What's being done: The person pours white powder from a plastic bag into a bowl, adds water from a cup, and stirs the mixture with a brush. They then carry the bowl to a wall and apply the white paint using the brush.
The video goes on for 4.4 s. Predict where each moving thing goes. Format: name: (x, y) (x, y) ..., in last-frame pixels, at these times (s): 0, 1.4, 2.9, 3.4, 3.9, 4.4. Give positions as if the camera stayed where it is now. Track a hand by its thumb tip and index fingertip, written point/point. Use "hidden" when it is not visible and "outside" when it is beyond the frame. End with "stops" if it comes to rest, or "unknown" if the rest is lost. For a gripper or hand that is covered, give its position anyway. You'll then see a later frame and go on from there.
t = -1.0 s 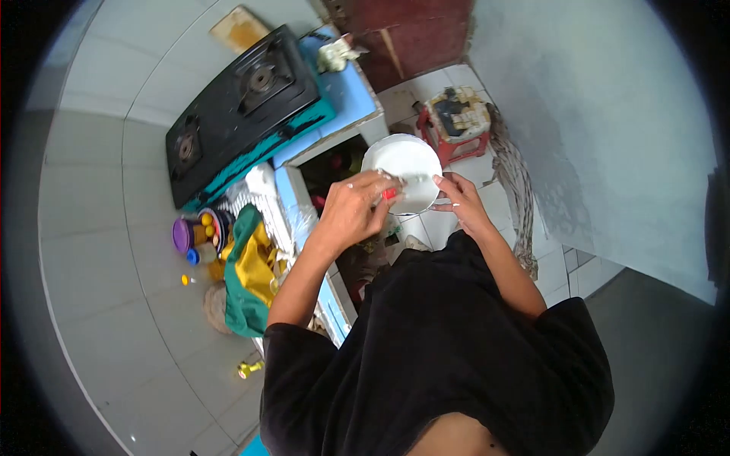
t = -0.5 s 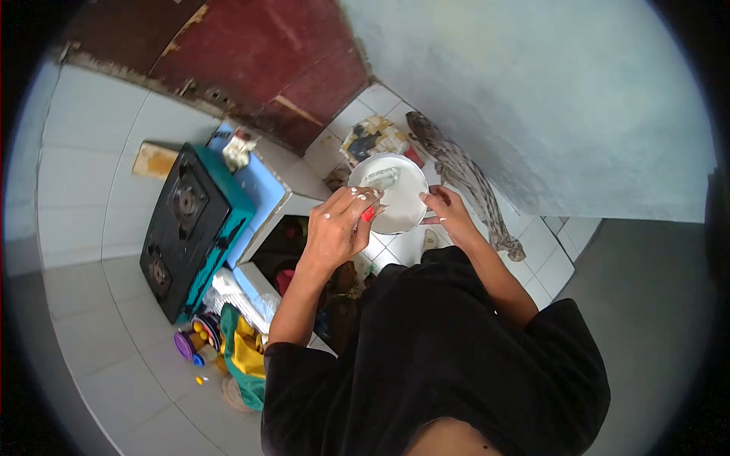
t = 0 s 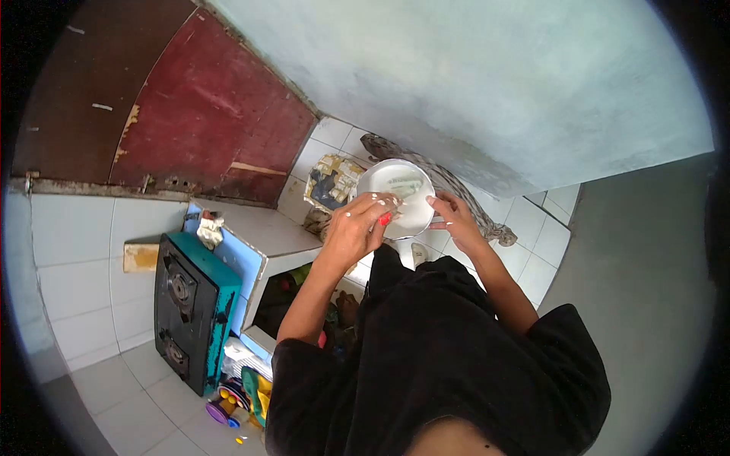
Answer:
white paint bowl: (396, 198) (406, 131) (442, 125) (458, 107) (468, 101) (472, 114)
red-handled paintbrush: (396, 203) (391, 100) (427, 101) (447, 91) outside hidden
left hand: (384, 217)/(393, 200) (384, 108)/(390, 97) (415, 117)/(423, 102) (429, 104)/(446, 92) (443, 8)/outside unknown
right hand: (431, 197)/(429, 196) (437, 141)/(434, 145) (469, 142)/(468, 151) (486, 126)/(482, 137) (494, 121)/(487, 127) (496, 135)/(489, 142)

